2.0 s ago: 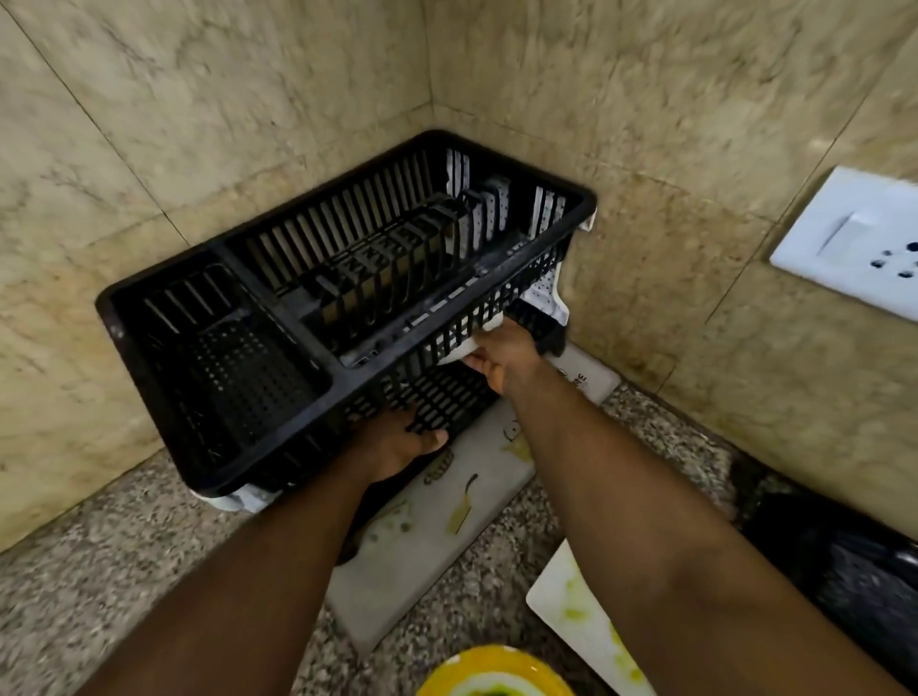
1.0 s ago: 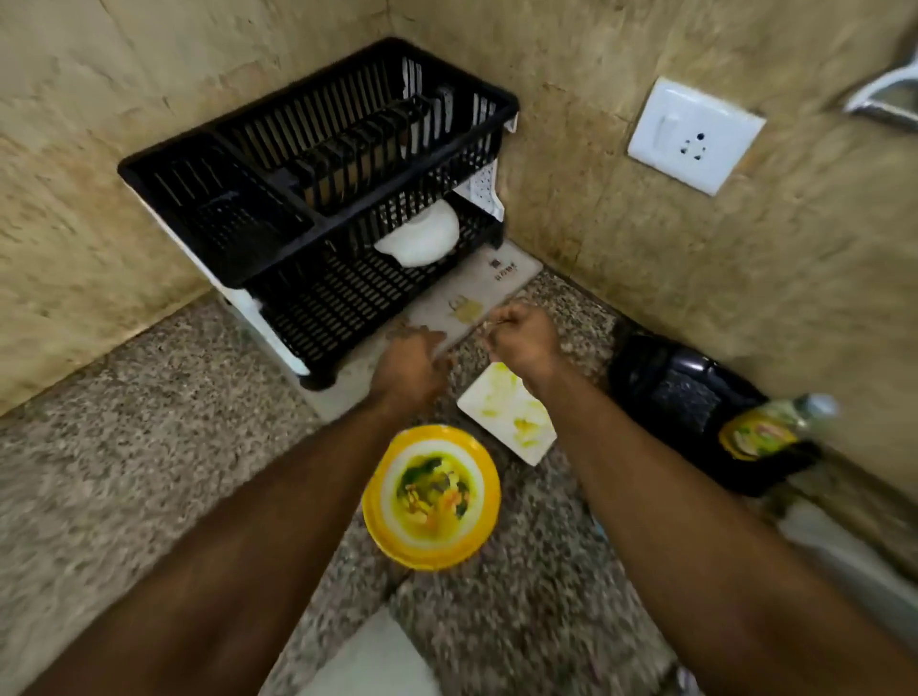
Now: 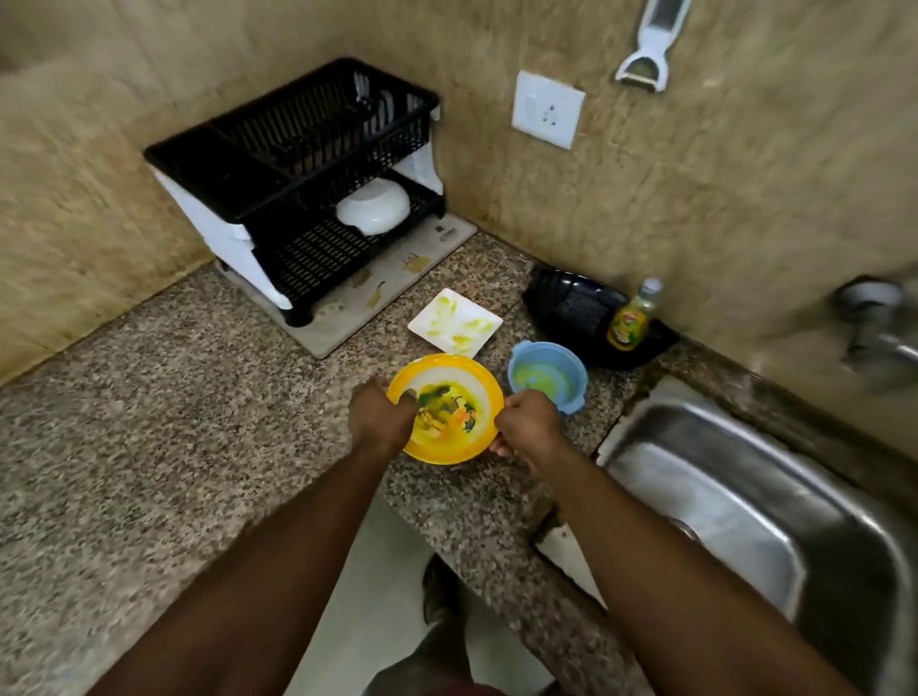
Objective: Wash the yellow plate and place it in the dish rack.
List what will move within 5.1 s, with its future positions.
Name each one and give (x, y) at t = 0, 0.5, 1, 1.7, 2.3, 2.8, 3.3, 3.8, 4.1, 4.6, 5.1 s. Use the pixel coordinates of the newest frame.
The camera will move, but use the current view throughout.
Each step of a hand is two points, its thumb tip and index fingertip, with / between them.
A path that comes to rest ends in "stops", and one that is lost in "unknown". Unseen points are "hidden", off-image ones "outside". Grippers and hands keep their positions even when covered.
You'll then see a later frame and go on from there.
yellow-rimmed plate with white underside: (446, 409) (652, 442) (760, 438) (748, 426) (729, 408) (752, 417) (747, 417) (713, 428) (706, 443) (709, 436) (701, 463)
left hand: (413, 392)/(392, 394) (655, 434)/(649, 442) (793, 424)/(807, 433) (782, 401)/(787, 406) (764, 376)/(759, 373) (805, 381)/(784, 376) (796, 378)/(776, 375) (763, 381)/(748, 384) (758, 399)/(748, 399) (768, 402)/(757, 400) (758, 419)/(736, 405)
right hand: (505, 423)/(494, 433) (798, 529)/(775, 511) outside outside (845, 483)/(860, 451) outside (903, 442)/(896, 471) (849, 473)/(825, 471) (850, 444)/(825, 447) (854, 446)/(830, 441) (841, 446)/(823, 452)

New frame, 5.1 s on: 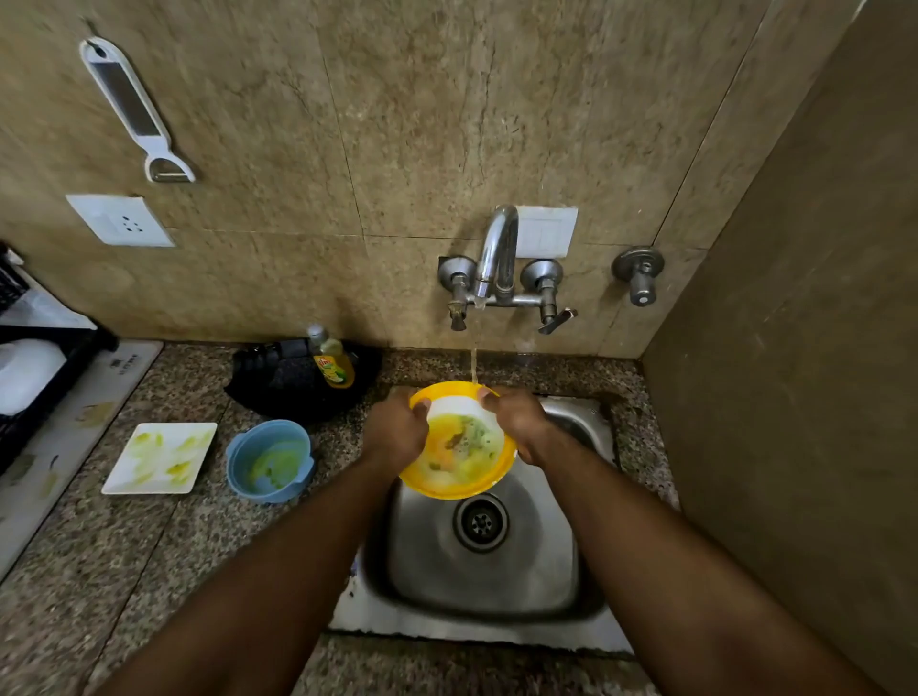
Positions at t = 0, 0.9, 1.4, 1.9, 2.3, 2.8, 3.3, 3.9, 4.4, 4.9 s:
yellow-rimmed plate with white underside: (458, 439) (502, 432) (522, 422) (512, 411) (530, 407) (506, 421) (508, 409) (477, 409) (501, 435) (495, 428)
left hand: (426, 399)/(416, 394) (503, 428)/(477, 391) (477, 420)/(478, 417) (466, 387)/(471, 394) (489, 423)/(487, 403) (469, 379)/(476, 389) (466, 387)/(471, 391) (450, 381)/(458, 381) (458, 409)/(471, 413) (455, 401)/(467, 406)
right hand: (479, 388)/(482, 394) (548, 403)/(538, 411) (576, 405)/(571, 406) (568, 410)/(561, 405) (586, 413)/(583, 410) (538, 390)/(539, 402) (537, 407)/(539, 410) (485, 433)/(503, 408) (464, 435)/(484, 419) (467, 436)/(476, 426)

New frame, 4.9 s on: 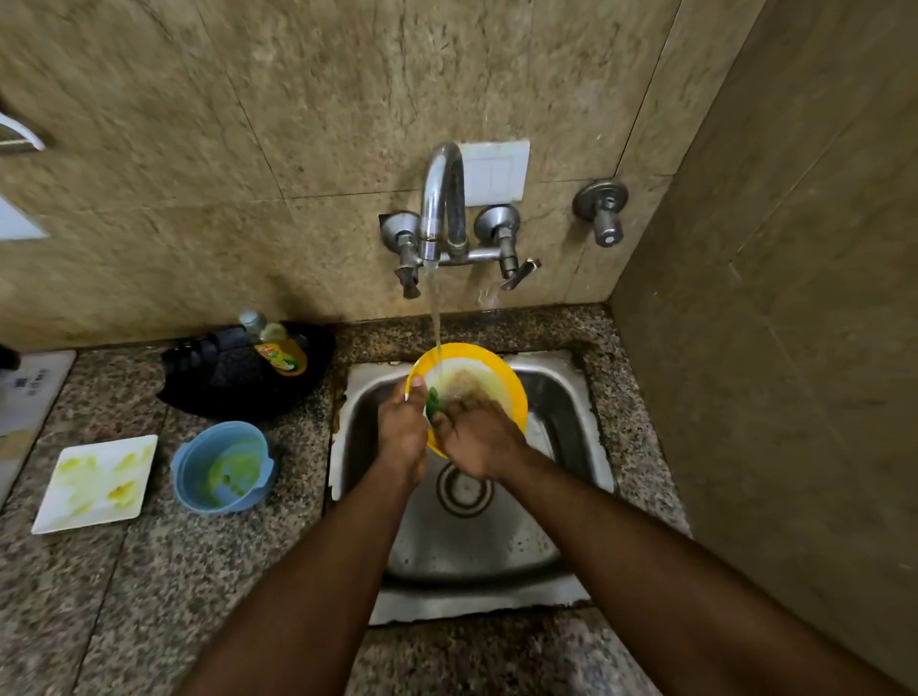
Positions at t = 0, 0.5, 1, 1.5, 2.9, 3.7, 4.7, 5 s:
yellow-rimmed plate with white underside: (466, 399) (457, 391) (438, 386) (448, 386) (434, 368) (470, 351) (465, 368) (464, 350)
left hand: (419, 376)/(433, 380) (411, 381)/(423, 377) (396, 362)/(402, 361) (399, 366)/(413, 364) (391, 348)/(399, 346) (439, 349)/(439, 346) (420, 381)/(430, 383) (424, 366)/(426, 348)
right hand: (437, 413)/(446, 398) (428, 418)/(443, 385) (429, 429)/(427, 439) (411, 408)/(406, 376) (475, 386)/(490, 332) (506, 357)/(515, 344) (506, 360)/(498, 361) (514, 363)/(503, 348)

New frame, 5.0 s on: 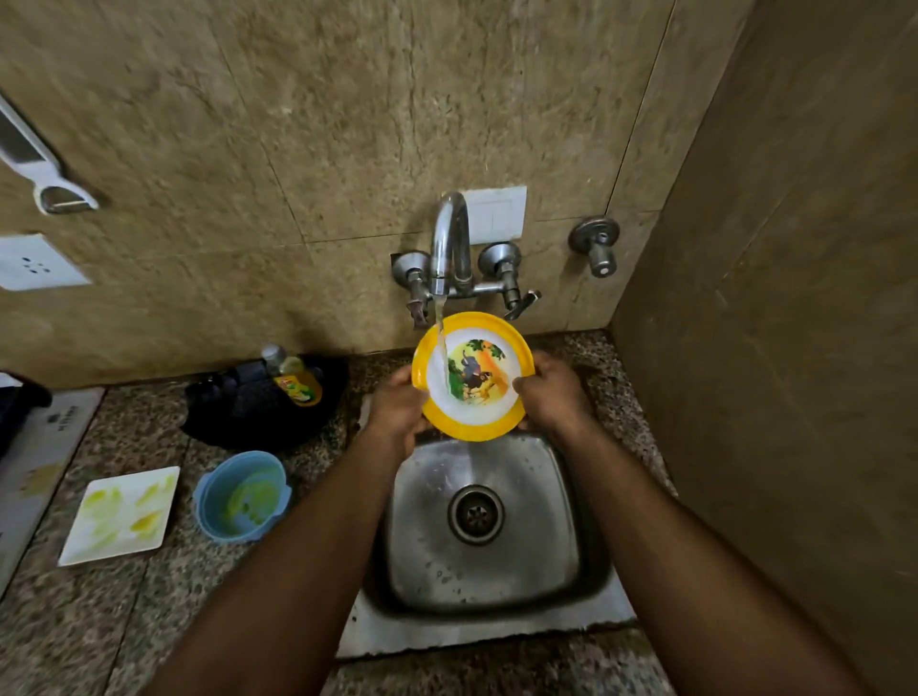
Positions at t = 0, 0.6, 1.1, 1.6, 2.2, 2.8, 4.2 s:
yellow-rimmed plate with white underside: (473, 376) (430, 397) (460, 397) (437, 422) (438, 420) (438, 421) (439, 413)
left hand: (436, 392)/(437, 375) (396, 370)/(426, 394) (428, 361)/(445, 369) (412, 367)/(436, 375) (404, 389)/(425, 399) (434, 362)/(444, 377) (384, 372)/(396, 395)
right hand: (520, 387)/(510, 373) (477, 421)/(466, 374) (461, 435)/(460, 383) (430, 402)/(421, 370) (424, 377)/(432, 361) (438, 462)/(435, 348) (461, 367)/(457, 377)

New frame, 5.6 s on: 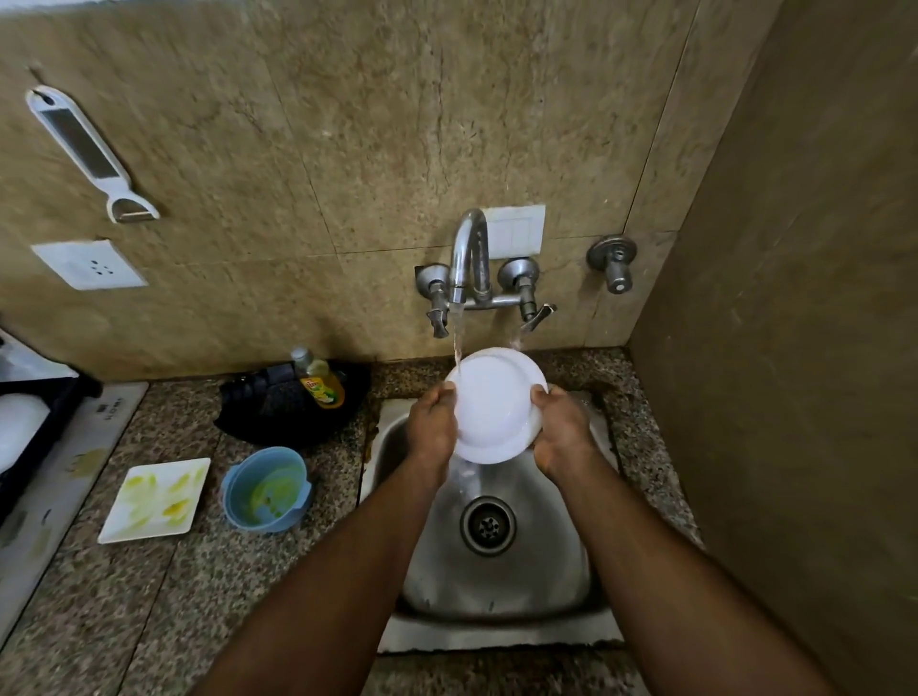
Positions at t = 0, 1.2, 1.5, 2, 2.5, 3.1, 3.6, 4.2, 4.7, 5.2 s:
yellow-rimmed plate with white underside: (495, 405) (456, 420) (467, 423) (476, 427) (472, 447) (480, 415) (471, 400) (466, 392) (474, 432) (459, 484)
left hand: (452, 389)/(456, 385) (462, 400)/(422, 379) (456, 424)/(438, 388) (427, 407)/(428, 399) (414, 451)/(401, 420) (428, 434)/(425, 407) (403, 418)/(406, 398) (397, 405)/(395, 388) (417, 444)/(415, 443) (404, 501)/(397, 520)
right hand: (531, 389)/(526, 385) (522, 345)/(534, 316) (502, 386)/(496, 400) (506, 402)/(498, 403) (517, 477)/(500, 433) (531, 387)/(521, 360) (531, 370)/(516, 346) (527, 362)/(512, 335) (526, 397)/(510, 379) (503, 459)/(510, 458)

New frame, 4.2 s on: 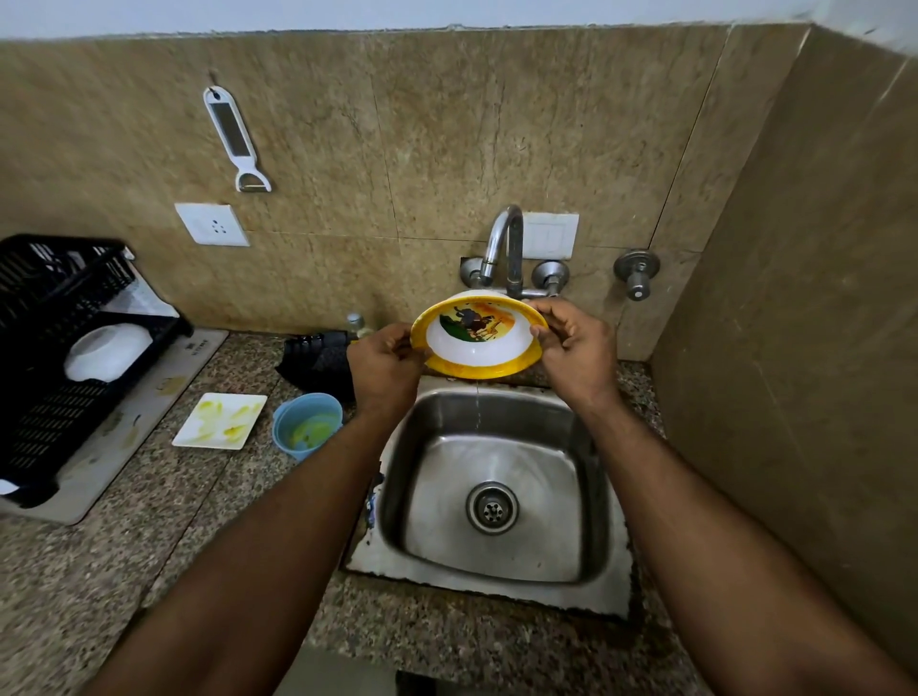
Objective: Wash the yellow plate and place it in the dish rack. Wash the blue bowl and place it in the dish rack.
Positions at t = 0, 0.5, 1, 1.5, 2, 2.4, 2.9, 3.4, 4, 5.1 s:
yellow-rimmed plate with white underside: (479, 334) (482, 375) (466, 425) (438, 412) (284, 404) (104, 348) (7, 275) stops
left hand: (426, 350)/(426, 336) (437, 390)/(436, 389) (418, 439)/(410, 452) (392, 432)/(395, 421) (202, 422)/(201, 404) outside outside outside outside (296, 436)/(290, 445)
right hand: (536, 329)/(527, 304) (534, 364)/(522, 345) (509, 422)/(515, 424) (493, 420)/(487, 415) (339, 410)/(328, 408) (147, 353)/(149, 352) (36, 277)/(45, 271) (19, 267)/(25, 260) (26, 284)/(47, 279) (343, 440)/(352, 443)

